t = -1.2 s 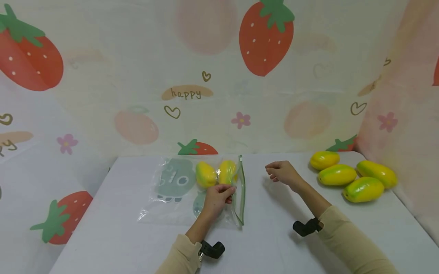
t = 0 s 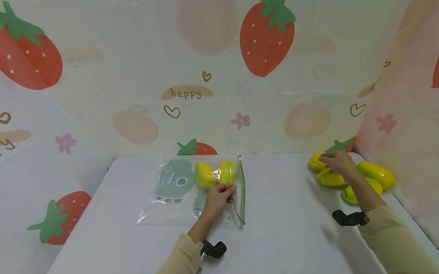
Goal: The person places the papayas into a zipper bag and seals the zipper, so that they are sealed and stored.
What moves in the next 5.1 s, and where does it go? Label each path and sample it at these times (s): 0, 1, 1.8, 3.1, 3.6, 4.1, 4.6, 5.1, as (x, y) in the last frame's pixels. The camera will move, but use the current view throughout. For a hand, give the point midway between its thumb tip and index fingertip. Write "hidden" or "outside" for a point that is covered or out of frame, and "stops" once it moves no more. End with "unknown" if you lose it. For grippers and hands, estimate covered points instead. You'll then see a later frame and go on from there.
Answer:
yellow-green papaya: (362, 191) (362, 191) (359, 192) (351, 180) (328, 174) (306, 177) (292, 178) (280, 177)
right hand: (310, 156) (357, 175) (355, 179) (348, 169) (325, 164) (302, 165) (288, 165) (277, 165)

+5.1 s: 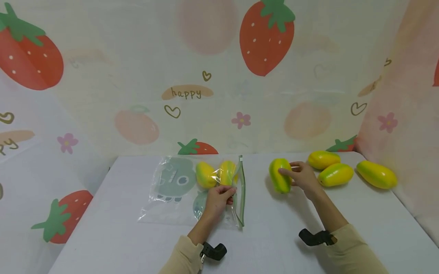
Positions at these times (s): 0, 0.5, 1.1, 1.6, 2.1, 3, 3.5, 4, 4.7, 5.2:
yellow-green papaya: (281, 176) (270, 177) (257, 179) (249, 184) (243, 182) (235, 180) (233, 177) (226, 176) stops
right hand: (277, 164) (266, 165) (255, 168) (245, 171) (240, 170) (235, 173) (236, 173) (233, 174) (246, 172) (267, 168)

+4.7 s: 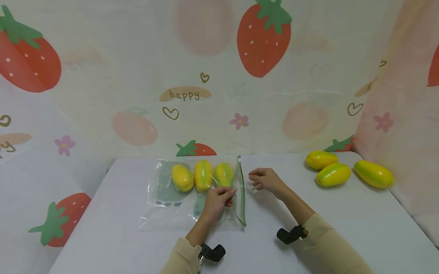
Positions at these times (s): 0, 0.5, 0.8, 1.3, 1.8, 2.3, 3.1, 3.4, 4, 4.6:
right hand: (245, 173) (265, 168) (277, 164) (298, 161) (316, 159) (332, 164) (330, 167) (333, 166) (334, 169) (335, 169)

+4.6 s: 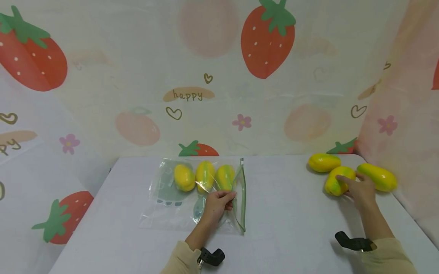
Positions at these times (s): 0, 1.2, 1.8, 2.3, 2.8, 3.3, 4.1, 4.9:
yellow-green papaya: (340, 181) (326, 172) (309, 170) (295, 171) (279, 173) (266, 178) (248, 186) (239, 184)
right hand: (338, 171) (322, 163) (306, 160) (291, 161) (276, 164) (262, 168) (244, 175) (238, 176)

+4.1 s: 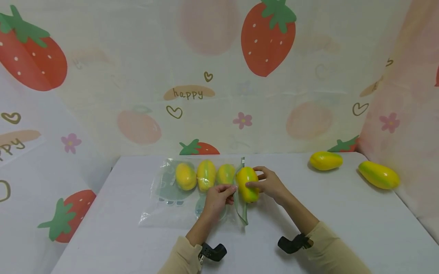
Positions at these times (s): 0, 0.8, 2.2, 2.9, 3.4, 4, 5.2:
yellow-green papaya: (248, 185) (240, 182) (229, 178) stops
right hand: (245, 173) (239, 174) (236, 175) (254, 167) (273, 156) (300, 152) (312, 157)

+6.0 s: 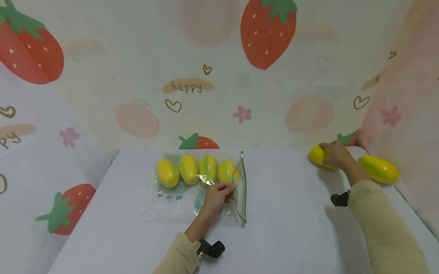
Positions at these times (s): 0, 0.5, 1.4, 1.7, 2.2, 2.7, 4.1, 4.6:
yellow papaya: (323, 157) (323, 158) (324, 159) (322, 160) (313, 164) (300, 172) (262, 187) (254, 196)
right hand: (313, 153) (313, 153) (314, 154) (312, 154) (302, 159) (291, 165) (257, 180) (248, 188)

